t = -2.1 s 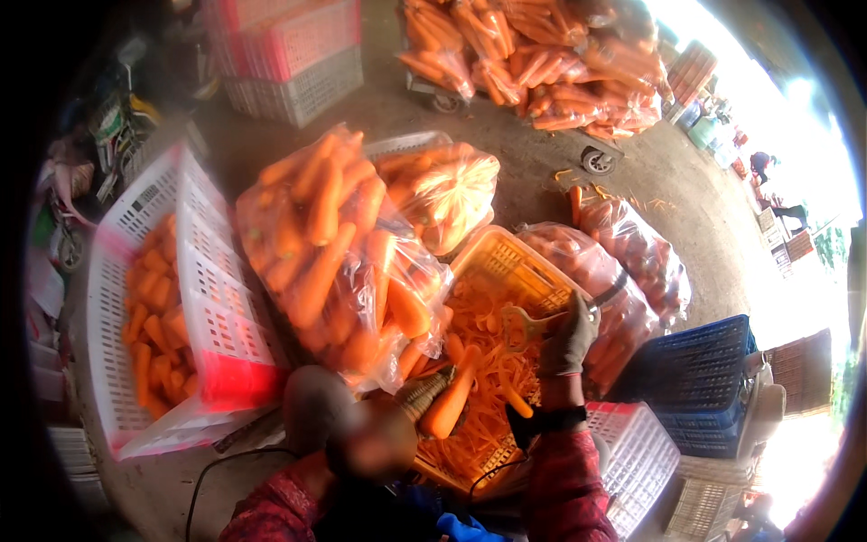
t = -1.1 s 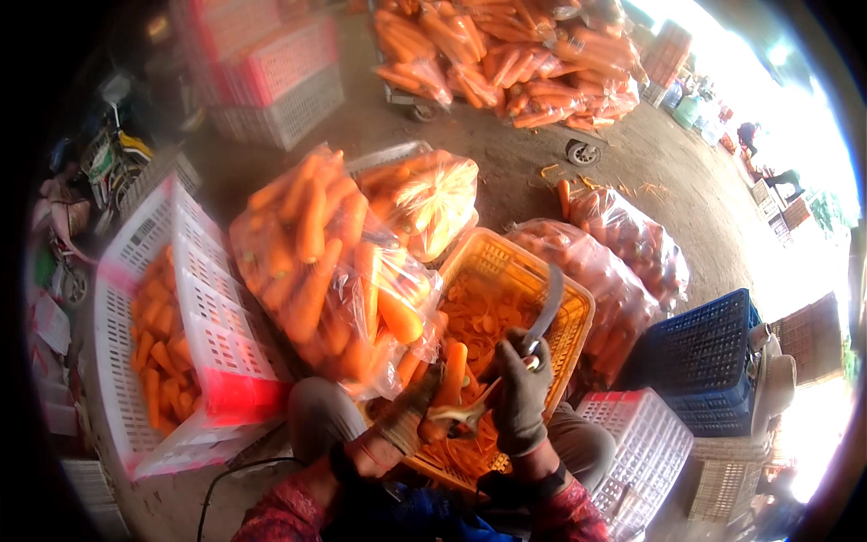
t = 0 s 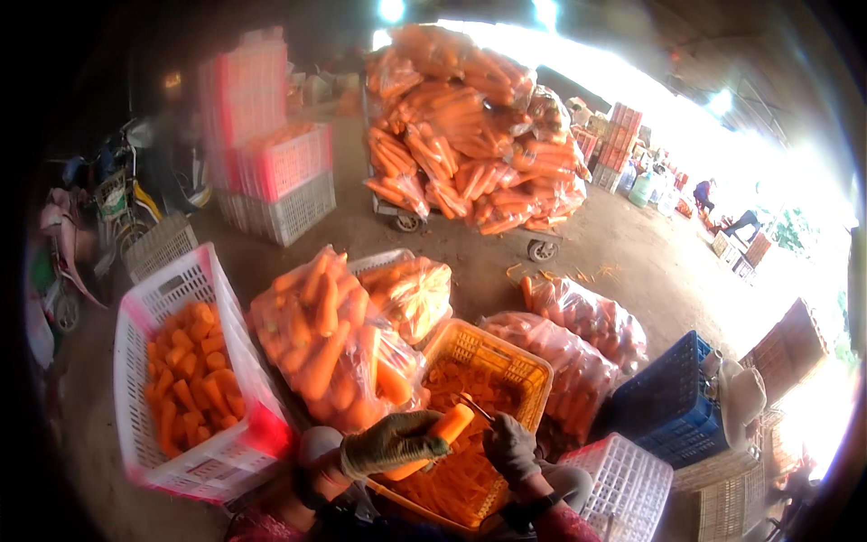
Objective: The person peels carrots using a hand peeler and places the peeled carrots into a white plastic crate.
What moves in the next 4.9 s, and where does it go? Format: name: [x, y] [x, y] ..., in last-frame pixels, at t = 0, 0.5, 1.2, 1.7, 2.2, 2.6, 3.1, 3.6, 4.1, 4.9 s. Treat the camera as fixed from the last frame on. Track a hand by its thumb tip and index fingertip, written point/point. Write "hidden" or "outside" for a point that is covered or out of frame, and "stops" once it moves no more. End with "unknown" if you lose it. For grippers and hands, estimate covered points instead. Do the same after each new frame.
Y-shaped hand peeler: hidden [479, 472] [479, 477] [479, 481] [478, 468] [478, 457] [478, 441] [493, 455] [500, 444] [452, 440]
curved knife: [480, 409] [501, 379] [477, 429] [465, 406] [343, 414] [244, 398] [514, 352] [534, 392] [551, 390] [502, 371]
carrot: [433, 439] [444, 432] [444, 439] [403, 405] [290, 400] [137, 419] hidden hidden hidden hidden
left hand: [443, 454]/[456, 433] [436, 475]/[454, 424] [450, 450]/[450, 460] [414, 439]/[408, 420] [305, 440]/[313, 437] [160, 416]/[139, 400] [326, 416]/[317, 390] [424, 448]/[436, 435] [448, 429]/[443, 429] [425, 423]/[439, 423]
right hand: [488, 431]/[493, 420] [489, 408]/[475, 401] [479, 429]/[489, 416] [462, 434]/[474, 424] [358, 422]/[353, 401] [254, 403]/[249, 391] [489, 381]/[493, 378] [514, 408]/[510, 411] [532, 403]/[526, 405] [475, 398]/[474, 394]

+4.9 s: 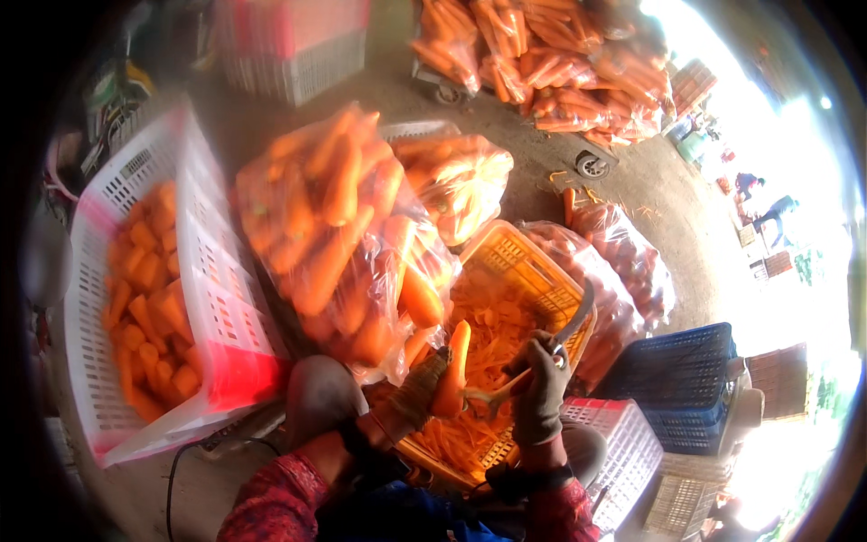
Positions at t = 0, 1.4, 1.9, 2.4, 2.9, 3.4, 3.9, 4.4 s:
Y-shaped hand peeler: [490, 397] [476, 411] [478, 412] [483, 403] [492, 378] [503, 366] [523, 340] [535, 328]
curved knife: [573, 320] [544, 314] [550, 318] [551, 311] [567, 300] [578, 297] [597, 301] [609, 306]
carrot: [452, 370] [456, 370] [460, 372] [460, 374] [460, 379] stops
left hand: [448, 354]/[463, 353] [443, 363]/[471, 361] [451, 361]/[469, 370] [455, 357]/[474, 371] [443, 366]/[466, 370] [452, 359]/[468, 372] [455, 359]/[472, 369] [446, 357]/[468, 361]
right hand: [531, 347]/[529, 339] [507, 347]/[510, 340] [518, 345]/[511, 344] [518, 342]/[519, 332] [530, 326]/[534, 319] [547, 317]/[547, 314] [573, 310]/[562, 313] [585, 307]/[578, 313]

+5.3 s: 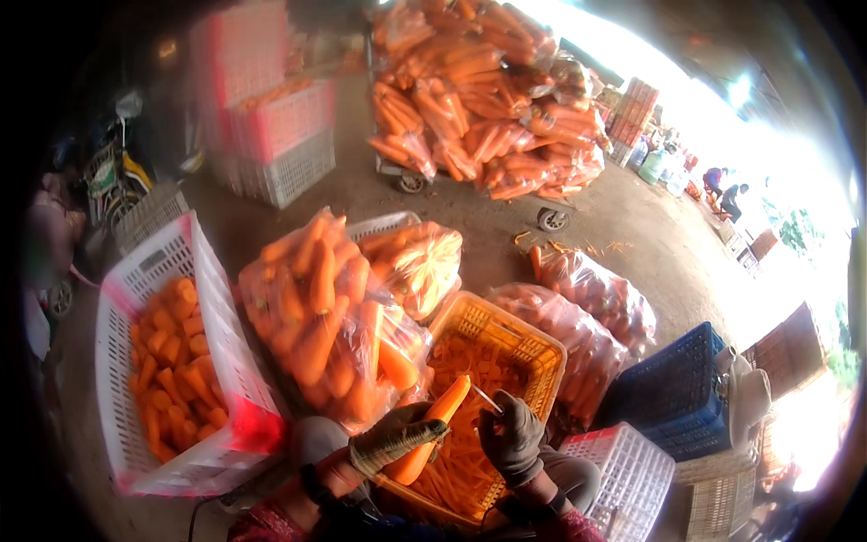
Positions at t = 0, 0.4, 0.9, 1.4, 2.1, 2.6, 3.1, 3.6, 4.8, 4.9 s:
Y-shaped hand peeler: [483, 453] [473, 496] hidden hidden hidden hidden [498, 443] [499, 455] [454, 431] [481, 379]
curved knife: [485, 397] [485, 385] [496, 403] [487, 421] [341, 410] [216, 352] [553, 360] [548, 385] [484, 350] [522, 316]
carrot: [429, 431] [473, 464] [448, 431] [460, 470] [285, 396] [115, 393] hidden hidden hidden hidden
large carrot: hidden hidden hidden hidden hidden hidden [422, 435] [412, 431] [432, 417] [433, 423]
left hand: [444, 425]/[444, 437] [477, 476]/[495, 442] [469, 448]/[463, 446] [475, 491]/[457, 463] [300, 443]/[307, 468] [125, 395]/[102, 381] [417, 424]/[416, 412] [402, 444]/[399, 430] [424, 408]/[448, 412] [416, 409]/[442, 413]
right hand: [489, 413]/[497, 397] [481, 424]/[467, 416] [486, 435]/[508, 407] [496, 435]/[503, 425] [361, 409]/[356, 379] [256, 388]/[245, 360] [529, 387]/[526, 381] [526, 407]/[522, 405] [470, 374]/[471, 372] [500, 340]/[493, 352]

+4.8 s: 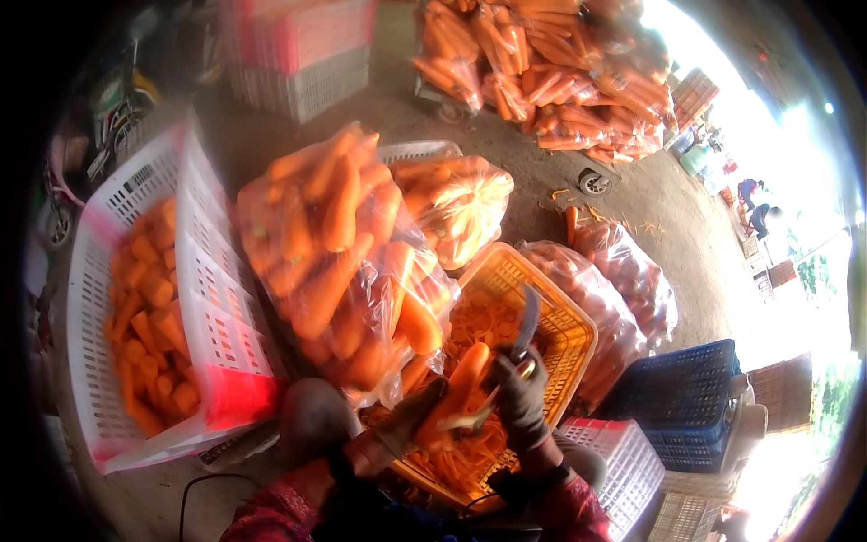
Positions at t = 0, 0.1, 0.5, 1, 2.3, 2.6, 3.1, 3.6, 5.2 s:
Y-shaped hand peeler: [475, 416] [516, 357] [461, 437] [528, 354] [488, 400] [491, 402] [469, 440] [479, 422] [465, 444]
curved knife: [527, 325] [577, 293] [530, 345] [593, 306] [548, 313] [562, 315] [538, 329] [532, 313] [539, 339]
left hand: [447, 387]/[472, 392] [436, 386]/[465, 392] [435, 379]/[454, 384] [436, 377]/[459, 388] [456, 390]/[476, 399] [442, 378]/[464, 396] [441, 379]/[465, 392] [439, 380]/[456, 390] [446, 378]/[467, 390]
right hand: [506, 351]/[506, 348] [547, 316]/[535, 327] [494, 380]/[493, 371] [566, 323]/[552, 331] [522, 345]/[527, 339] [528, 343]/[534, 335] [511, 364]/[510, 354] [504, 357]/[509, 347] [495, 385]/[503, 364]

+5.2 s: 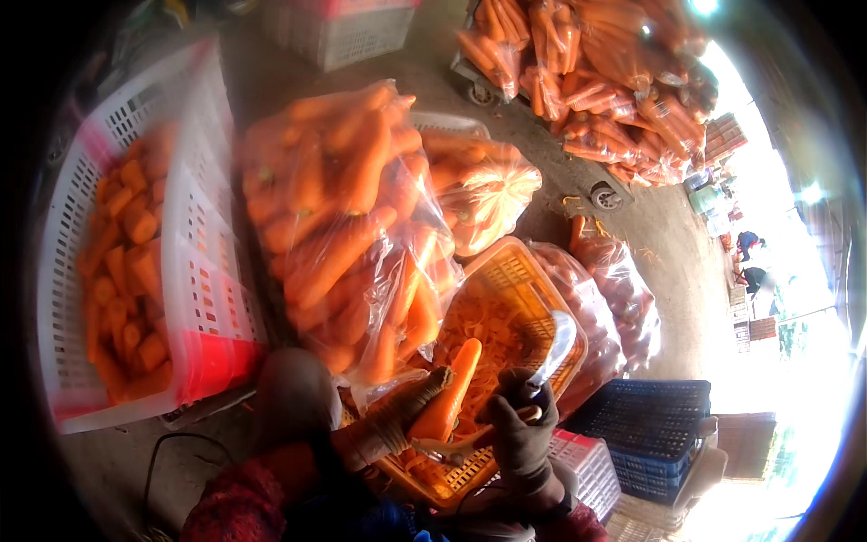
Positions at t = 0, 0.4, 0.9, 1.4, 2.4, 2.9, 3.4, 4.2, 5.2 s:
Y-shaped hand peeler: [458, 447] [501, 403] [542, 344] [506, 370] [480, 454] [464, 495] [470, 498] hidden hidden
curved knife: [554, 352] [594, 331] [650, 299] [587, 307] [524, 386] [528, 382] [541, 394] [488, 423] [508, 332]
large carrot: [447, 394] [441, 391] [447, 400] [446, 409] [438, 436] [513, 506] [461, 490] [441, 464] [408, 402]
left hand: [443, 371]/[460, 386] [435, 366]/[452, 382] [440, 373]/[454, 394] [447, 377]/[460, 395] [466, 432]/[455, 431] [501, 518]/[544, 478] [503, 485]/[510, 437] [479, 487]/[483, 434] [412, 478]/[400, 474]
right hand: [500, 391]/[511, 370] [550, 354]/[556, 345] [598, 313]/[600, 313] [559, 331]/[557, 328] [514, 409]/[538, 394] [504, 432]/[488, 412] [493, 444]/[514, 407] [500, 431]/[514, 422] [477, 394]/[521, 365]

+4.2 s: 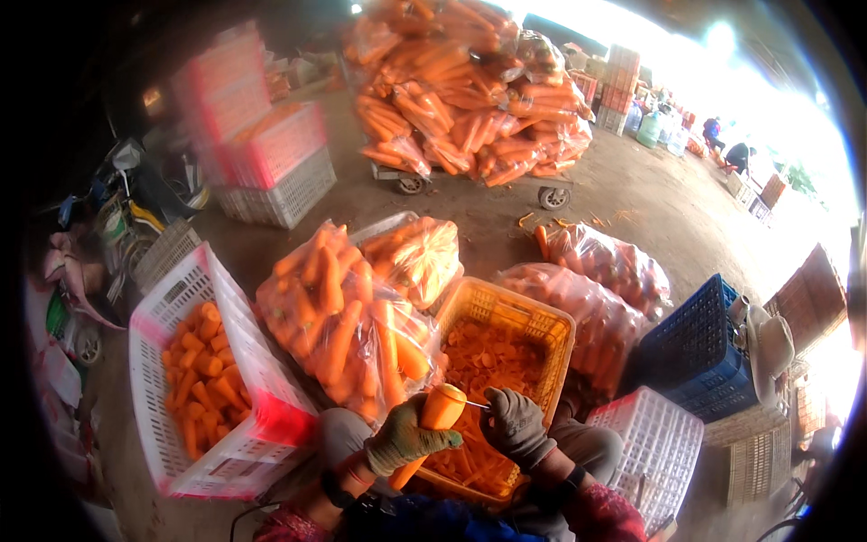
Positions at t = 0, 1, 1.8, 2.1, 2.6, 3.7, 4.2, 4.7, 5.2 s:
Y-shaped hand peeler: hidden hidden [371, 425] [453, 419] [470, 420] [520, 416] [509, 411] [492, 415] [487, 390]
curved knife: [474, 404] [402, 323] [378, 298] [463, 328] [491, 358] [557, 341] [548, 339] [526, 331] [529, 306]
large carrot: [428, 431] [356, 370] hidden hidden hidden hidden hidden hidden hidden
carrot: hidden hidden hidden hidden hidden [424, 391] [428, 404] [462, 428] [463, 400]
left hand: [462, 440]/[454, 404] [375, 414]/[379, 425] [341, 430]/[333, 413] [451, 444]/[445, 445] [470, 441]/[457, 442] [426, 420]/[403, 399] [438, 420]/[424, 415] [440, 423]/[447, 418] [454, 401]/[466, 403]
right hand: [490, 409]/[491, 394] [413, 368]/[415, 336] [358, 340]/[371, 325] [463, 358]/[451, 360] [505, 377]/[484, 380] [549, 362]/[540, 367] [538, 363]/[535, 364] [517, 362]/[517, 356] [509, 342]/[514, 334]

